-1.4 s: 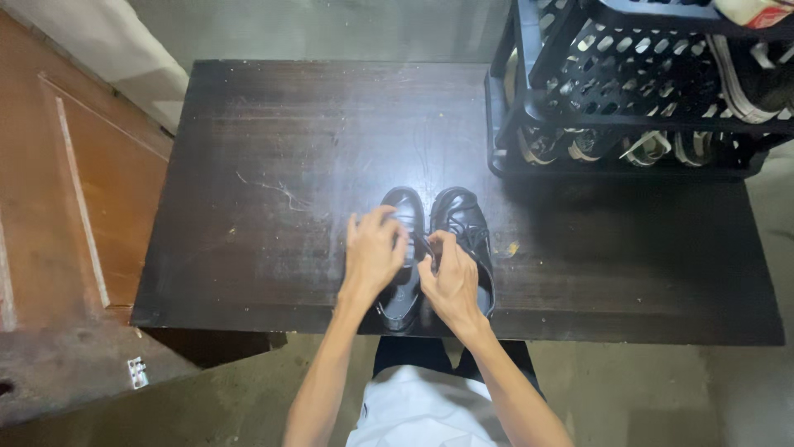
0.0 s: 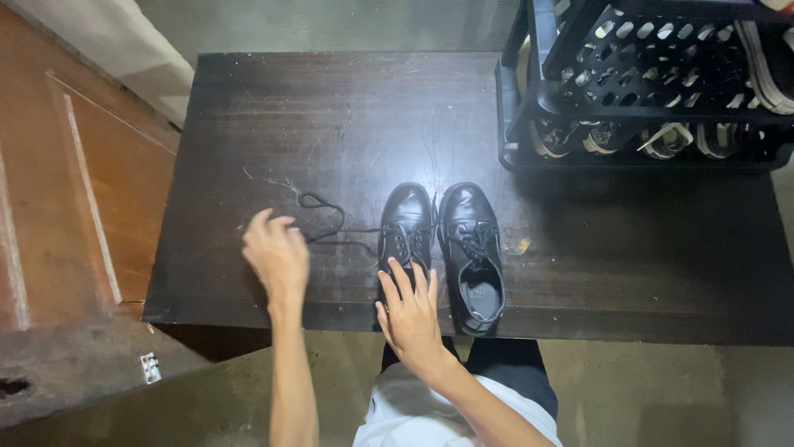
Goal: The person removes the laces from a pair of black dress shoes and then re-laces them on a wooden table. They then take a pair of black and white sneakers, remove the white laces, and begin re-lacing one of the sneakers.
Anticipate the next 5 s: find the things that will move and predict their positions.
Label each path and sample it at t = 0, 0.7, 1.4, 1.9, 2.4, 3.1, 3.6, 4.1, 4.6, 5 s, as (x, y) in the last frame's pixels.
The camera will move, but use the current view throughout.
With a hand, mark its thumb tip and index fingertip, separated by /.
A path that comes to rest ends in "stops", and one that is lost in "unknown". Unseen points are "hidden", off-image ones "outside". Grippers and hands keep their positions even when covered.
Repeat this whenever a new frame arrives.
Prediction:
black leather dress shoe: (406, 251) (406, 251) (406, 251) (406, 251) (406, 251) (406, 251) (425, 262) (495, 259) stops
black leather dress shoe: (471, 258) (471, 258) (471, 258) (471, 258) (471, 258) (471, 258) (479, 262) (551, 262) stops
left hand: (291, 228)/(287, 222) (341, 229)/(338, 229) (355, 232)/(352, 218) (389, 233)/(387, 228) (368, 241)/(370, 239) (373, 248)/(371, 227) (416, 290)/(404, 235) (484, 285)/(468, 227) (375, 248)/(373, 232) (427, 291)/(425, 283)
right hand: (379, 305)/(382, 273) (379, 306)/(384, 272) (380, 307)/(384, 274) (380, 307)/(387, 274) (380, 304)/(386, 271) (459, 320)/(459, 304) (485, 315)/(494, 282) (575, 312)/(577, 281) (535, 336)/(521, 325) (412, 324)/(427, 276)

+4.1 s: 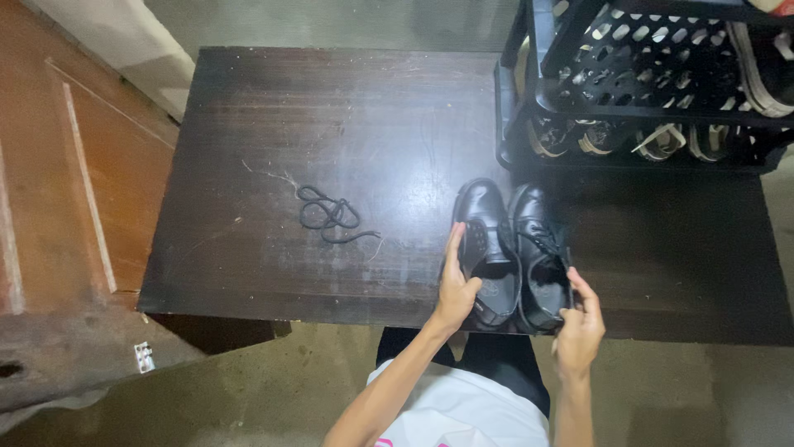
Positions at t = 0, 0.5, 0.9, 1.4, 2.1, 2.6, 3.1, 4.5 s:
black shoelace: (331, 216) (325, 212) (333, 219) (357, 261) (359, 263) (371, 271) (377, 279) (378, 282)
left hand: (477, 280)/(461, 223) (369, 243)/(367, 226) (420, 284)/(418, 276) (351, 235)/(348, 220) (329, 209)/(329, 206) (436, 292)/(429, 284) (437, 298)/(440, 280) (432, 294)/(440, 291)
right hand: (566, 308)/(568, 277) (525, 330)/(512, 318) (404, 317)/(420, 270) (447, 317)/(436, 313) (438, 308)/(424, 305) (449, 298)/(436, 288) (443, 304)/(432, 301) (434, 306)/(423, 310)

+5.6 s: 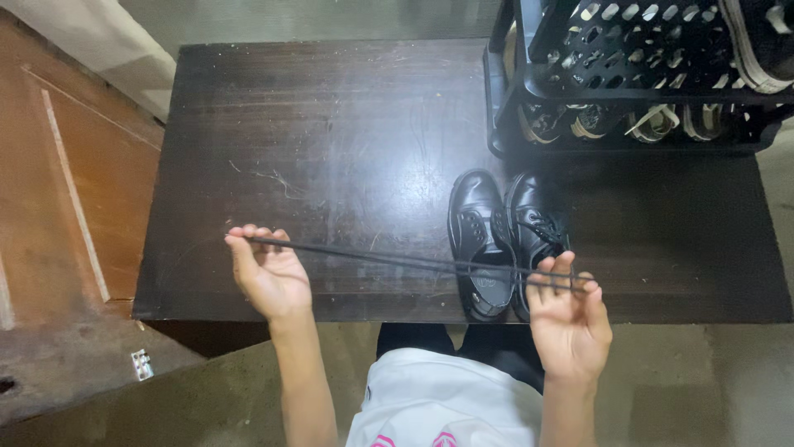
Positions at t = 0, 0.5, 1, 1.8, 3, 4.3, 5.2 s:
black shoelace: (409, 261) (455, 290) (457, 291) (392, 245) (302, 150) (315, 187) (312, 202)
left hand: (227, 243)/(241, 238) (450, 288)/(449, 278) (458, 294)/(457, 279) (388, 205)/(365, 183) (293, 151)/(306, 118) (320, 214)/(317, 181) (308, 222)/(296, 196)
right hand: (596, 295)/(590, 290) (461, 306)/(457, 292) (454, 295)/(469, 275) (393, 294)/(408, 261) (414, 306)/(412, 284) stops

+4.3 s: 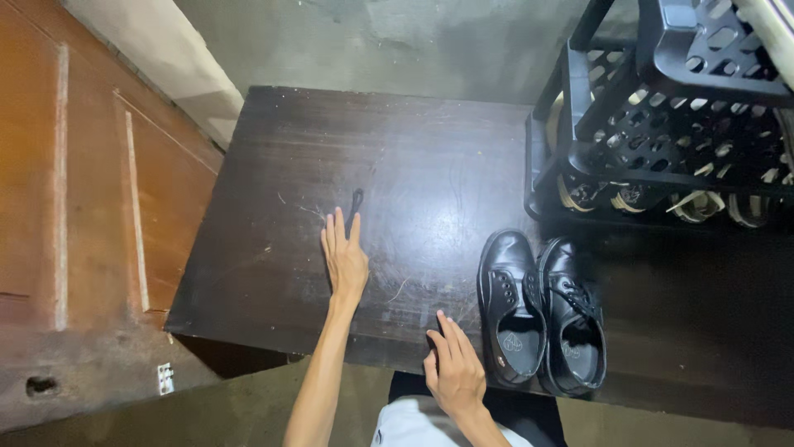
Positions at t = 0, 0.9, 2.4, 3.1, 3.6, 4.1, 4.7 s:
black leather dress shoe: (511, 307) (511, 307) (514, 303) (401, 228) (353, 150) (351, 136) (351, 136)
black shoelace: (352, 221) (347, 237) (331, 281) stops
left hand: (352, 246)/(354, 215) (340, 253)/(332, 227) (517, 353)/(480, 304) (362, 232)/(368, 217) (323, 153)/(327, 143) (373, 174)/(363, 150) (552, 324)/(548, 290)
right hand: (434, 353)/(433, 333) (434, 354)/(433, 334) (527, 373)/(527, 348) (440, 345)/(440, 325) (437, 338)/(436, 330) (439, 328)/(434, 328) (648, 322)/(619, 295)

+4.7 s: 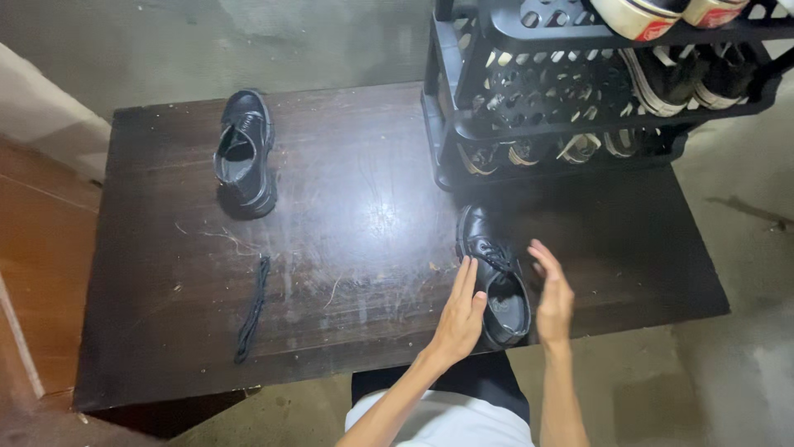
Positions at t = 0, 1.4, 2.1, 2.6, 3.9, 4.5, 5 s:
black leather dress shoe: (494, 276) (394, 300) stops
black shoelace: (493, 257) (392, 287) (393, 296) (399, 312) (397, 299) stops
left hand: (480, 293)/(471, 261) (384, 312)/(380, 306) (400, 345)/(402, 335) (445, 399)/(455, 391) (365, 279)/(381, 288) (302, 297)/(286, 293) (392, 313)/(388, 287)
right hand: (557, 269)/(531, 250) (415, 316)/(408, 284) (414, 316)/(408, 283) (415, 317)/(406, 288) (405, 291)/(407, 290) (509, 260)/(494, 259) (453, 309)/(442, 304)

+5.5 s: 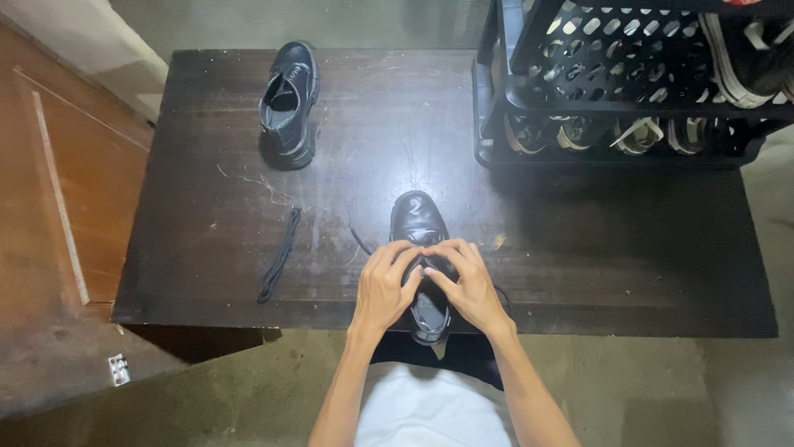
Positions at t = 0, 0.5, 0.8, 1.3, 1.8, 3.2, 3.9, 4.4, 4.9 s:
black shoelace: (422, 253) (421, 253) (424, 254) (423, 257) (424, 256) (430, 254) (440, 258) (427, 251) (424, 250)
left hand: (418, 269)/(418, 249) (405, 263)/(414, 248) (414, 268)/(414, 253) (413, 265)/(401, 267) (414, 262)/(412, 254) (368, 253)/(354, 230) (423, 267)/(425, 248) (380, 245)/(389, 241) (425, 275)/(411, 251)
right hand: (428, 272)/(426, 252) (443, 266)/(428, 251) (439, 270)/(440, 258) (436, 264)/(433, 255) (434, 267)/(433, 258) (476, 255)/(475, 242) (494, 249)/(512, 227) (449, 267)/(453, 254) (441, 275)/(434, 249)

